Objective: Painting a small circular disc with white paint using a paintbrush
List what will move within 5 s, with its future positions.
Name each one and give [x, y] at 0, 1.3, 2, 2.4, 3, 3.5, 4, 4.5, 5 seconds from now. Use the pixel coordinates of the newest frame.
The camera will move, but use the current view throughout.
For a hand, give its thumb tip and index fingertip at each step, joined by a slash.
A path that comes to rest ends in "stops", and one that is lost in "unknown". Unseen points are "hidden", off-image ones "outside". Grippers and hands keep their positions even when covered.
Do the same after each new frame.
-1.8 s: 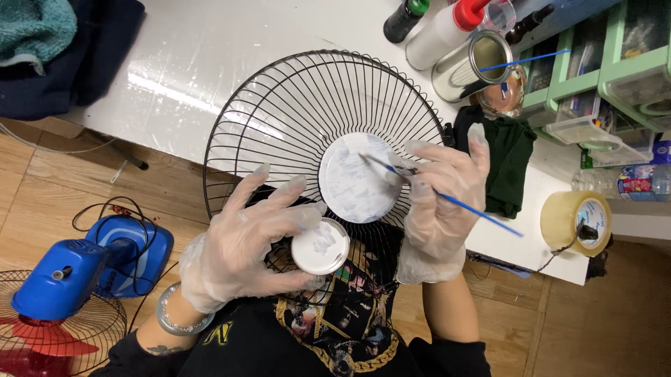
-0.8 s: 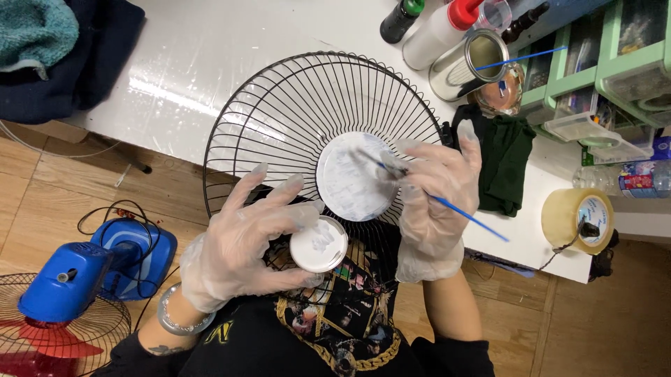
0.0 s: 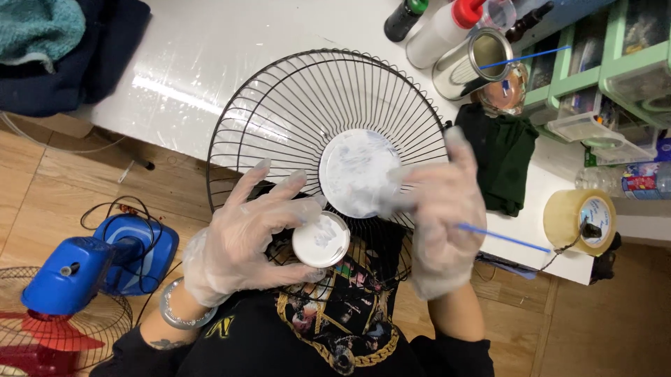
blue-handled paintbrush: [461, 226] [422, 183] [423, 186] [437, 191] [437, 187] [440, 181] [450, 180] [448, 177] [548, 46]
right hand: [433, 213]/[422, 168] [396, 169]/[386, 176] [400, 169]/[394, 183] [416, 175]/[408, 189] [419, 166]/[399, 175] [426, 165]/[410, 173] [436, 163]/[418, 174] [435, 160]/[418, 170] [523, 32]/[528, 42]

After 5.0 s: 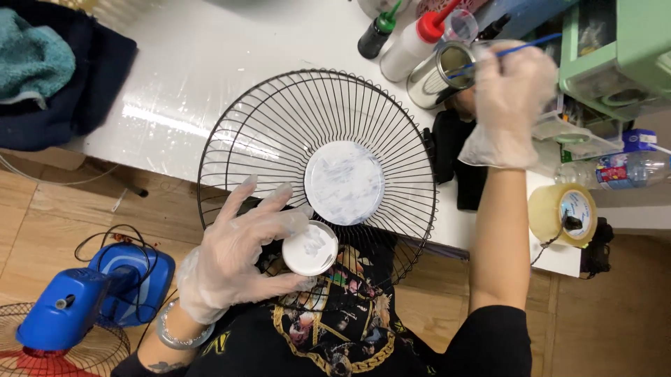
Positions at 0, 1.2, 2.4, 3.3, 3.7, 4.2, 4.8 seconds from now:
blue-handled paintbrush: [503, 54] [400, 196] [383, 203] [388, 218] [381, 219] [383, 232] [385, 221]
right hand: [479, 44]/[486, 53] [379, 186]/[378, 188] [363, 188]/[358, 197] [373, 208]/[364, 208] [368, 212]/[362, 209] [371, 226]/[356, 217] [375, 213]/[363, 211]

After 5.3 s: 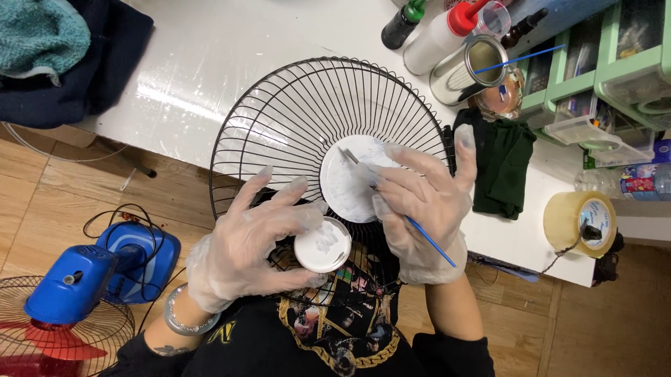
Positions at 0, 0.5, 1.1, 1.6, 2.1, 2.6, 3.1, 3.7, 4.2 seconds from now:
blue-handled paintbrush: [399, 209] [432, 205] [438, 201] [458, 209] [458, 206] [470, 214] [445, 190] [438, 193] [399, 302]
right hand: [386, 197]/[374, 193] [420, 199]/[402, 188] [427, 190]/[416, 192] [448, 197]/[433, 199] [446, 193]/[429, 197] [457, 198]/[444, 209] [433, 177]/[423, 183] [427, 183]/[412, 186] [379, 300]/[347, 276]

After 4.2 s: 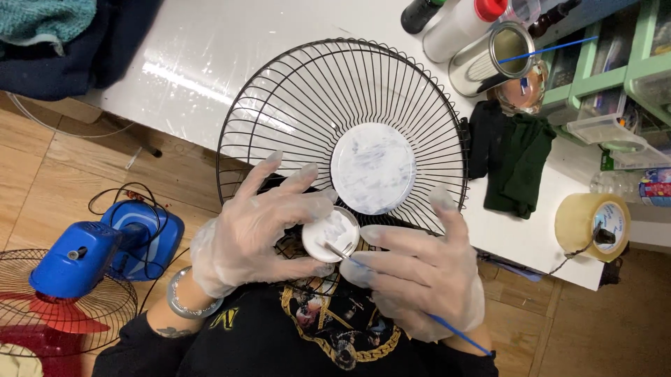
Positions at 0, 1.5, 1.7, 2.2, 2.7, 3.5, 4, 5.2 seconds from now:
blue-handled paintbrush: [408, 301] [462, 233] [439, 209] [456, 223] [458, 209] [459, 206] [427, 290] [419, 215]
right hand: [387, 297]/[355, 270] [447, 215]/[432, 221] [427, 196]/[415, 201] [443, 212]/[423, 212] [445, 198]/[428, 193] [451, 193]/[433, 192] [407, 276]/[379, 264] [407, 204]/[390, 197]

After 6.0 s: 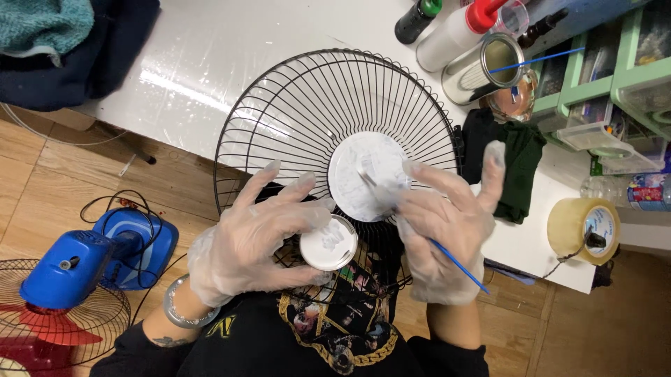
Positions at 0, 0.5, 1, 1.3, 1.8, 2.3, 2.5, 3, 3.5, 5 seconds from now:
blue-handled paintbrush: [425, 232] [396, 291] [448, 226] [444, 235] [437, 222] [444, 230] [429, 225] [429, 240] [412, 232] [402, 303]
right hand: [413, 222]/[396, 219] [382, 292]/[348, 270] [432, 213]/[411, 211] [426, 219]/[413, 222] [425, 212]/[410, 210] [431, 216]/[413, 215] [418, 212]/[402, 212] [416, 225]/[395, 223] [406, 227]/[379, 211] [387, 304]/[353, 281]

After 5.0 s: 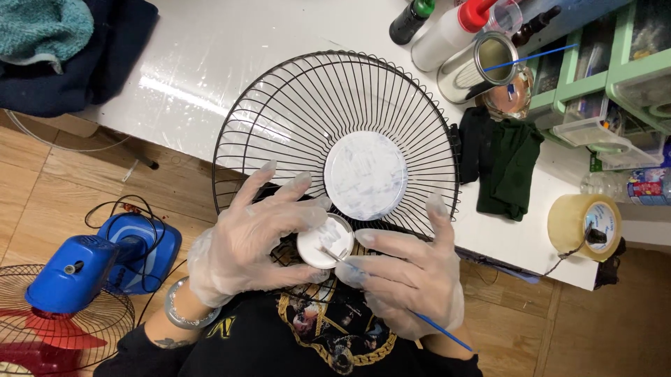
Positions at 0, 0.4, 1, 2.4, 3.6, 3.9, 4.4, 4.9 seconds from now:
blue-handled paintbrush: [397, 299] [423, 247] [414, 253] [419, 245] [429, 249] [423, 243] [433, 244] [438, 242]
right hand: [382, 301]/[350, 279] [408, 233]/[384, 231] [402, 240]/[383, 241] [411, 236]/[386, 226] [415, 235]/[398, 238] [412, 232]/[397, 236] [419, 228]/[399, 219] [429, 232]/[403, 211]

